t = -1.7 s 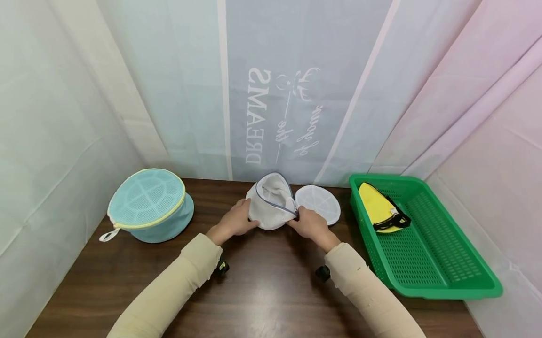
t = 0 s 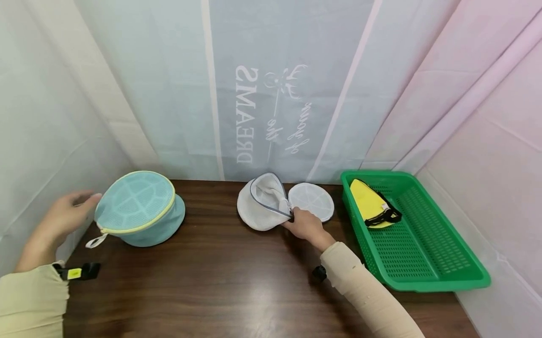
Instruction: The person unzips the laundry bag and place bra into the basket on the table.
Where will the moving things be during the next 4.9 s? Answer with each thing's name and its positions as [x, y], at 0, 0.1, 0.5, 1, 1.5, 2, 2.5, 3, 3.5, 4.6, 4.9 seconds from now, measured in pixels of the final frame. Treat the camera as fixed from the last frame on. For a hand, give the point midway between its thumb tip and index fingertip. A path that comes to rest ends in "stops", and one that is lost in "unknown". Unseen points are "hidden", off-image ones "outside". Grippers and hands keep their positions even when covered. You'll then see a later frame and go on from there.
light blue laundry bag with yellow zipper: [139, 207] [139, 207] [140, 207] [141, 208] [144, 210] [150, 217] [160, 226] [172, 235] [195, 246] [233, 261] [244, 262]
right hand: [291, 223] [291, 224] [291, 224] [292, 224] [293, 225] [302, 226] [307, 223] [304, 223] [288, 234] [262, 252] [273, 252]

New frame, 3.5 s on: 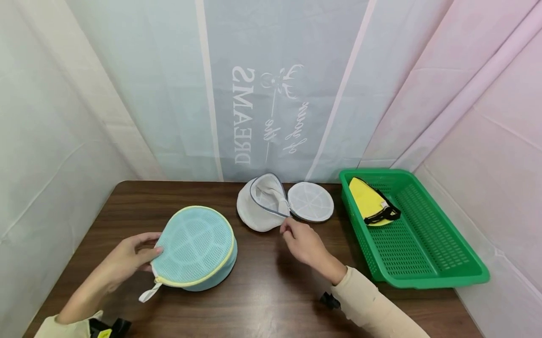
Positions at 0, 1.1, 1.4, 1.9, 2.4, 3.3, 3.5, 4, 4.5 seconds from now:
light blue laundry bag with yellow zipper: [195, 248] [233, 261] [244, 262] [265, 260] [274, 255] stops
left hand: [163, 245] [205, 255] [216, 259] [237, 258] [246, 264] [262, 296] [264, 298] stops
right hand: [287, 234] [262, 252] [273, 252] [293, 244] [303, 236] [301, 231] [300, 229] [304, 228] [284, 278]

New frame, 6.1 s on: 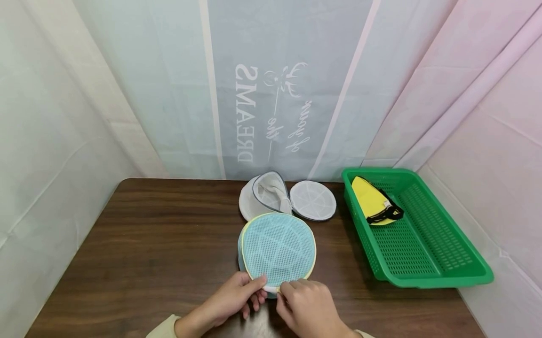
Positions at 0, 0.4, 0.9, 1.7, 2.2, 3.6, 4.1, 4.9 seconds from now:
right hand: [288, 305] [287, 305] [289, 307] [290, 307] [293, 310] [318, 297] [327, 288] [334, 270]

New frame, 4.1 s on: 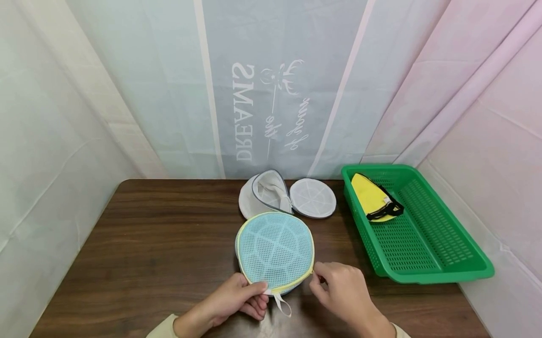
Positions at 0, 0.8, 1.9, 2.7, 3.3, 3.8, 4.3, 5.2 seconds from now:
left hand: [270, 300] [269, 299] [267, 294] [267, 288] [269, 287] [275, 294] [278, 294] [281, 295]
right hand: [326, 286] [334, 267] [336, 276] [333, 286] [326, 296] [313, 303] [301, 307] [288, 312]

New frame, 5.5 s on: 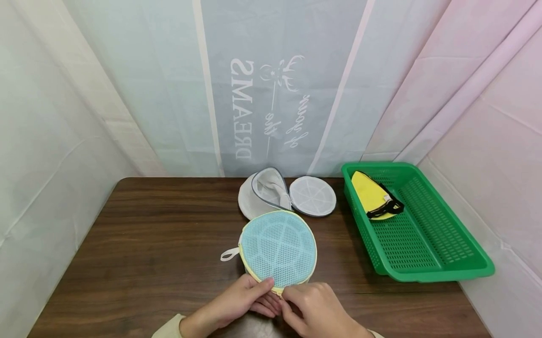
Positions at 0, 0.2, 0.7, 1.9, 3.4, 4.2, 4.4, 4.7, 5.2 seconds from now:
right hand: [291, 313] [291, 312] [296, 309] [317, 301] [334, 278] [335, 257] [334, 257] [334, 259] [334, 264]

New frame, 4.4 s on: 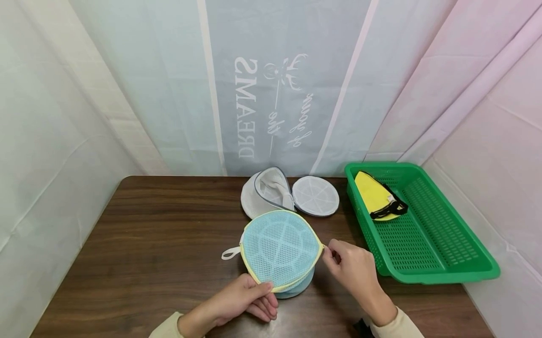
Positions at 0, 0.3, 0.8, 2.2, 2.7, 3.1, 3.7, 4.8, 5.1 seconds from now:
right hand: [338, 258] [337, 260] [338, 265] [339, 282] [332, 291] [325, 299] [312, 306] [295, 311] [295, 311]

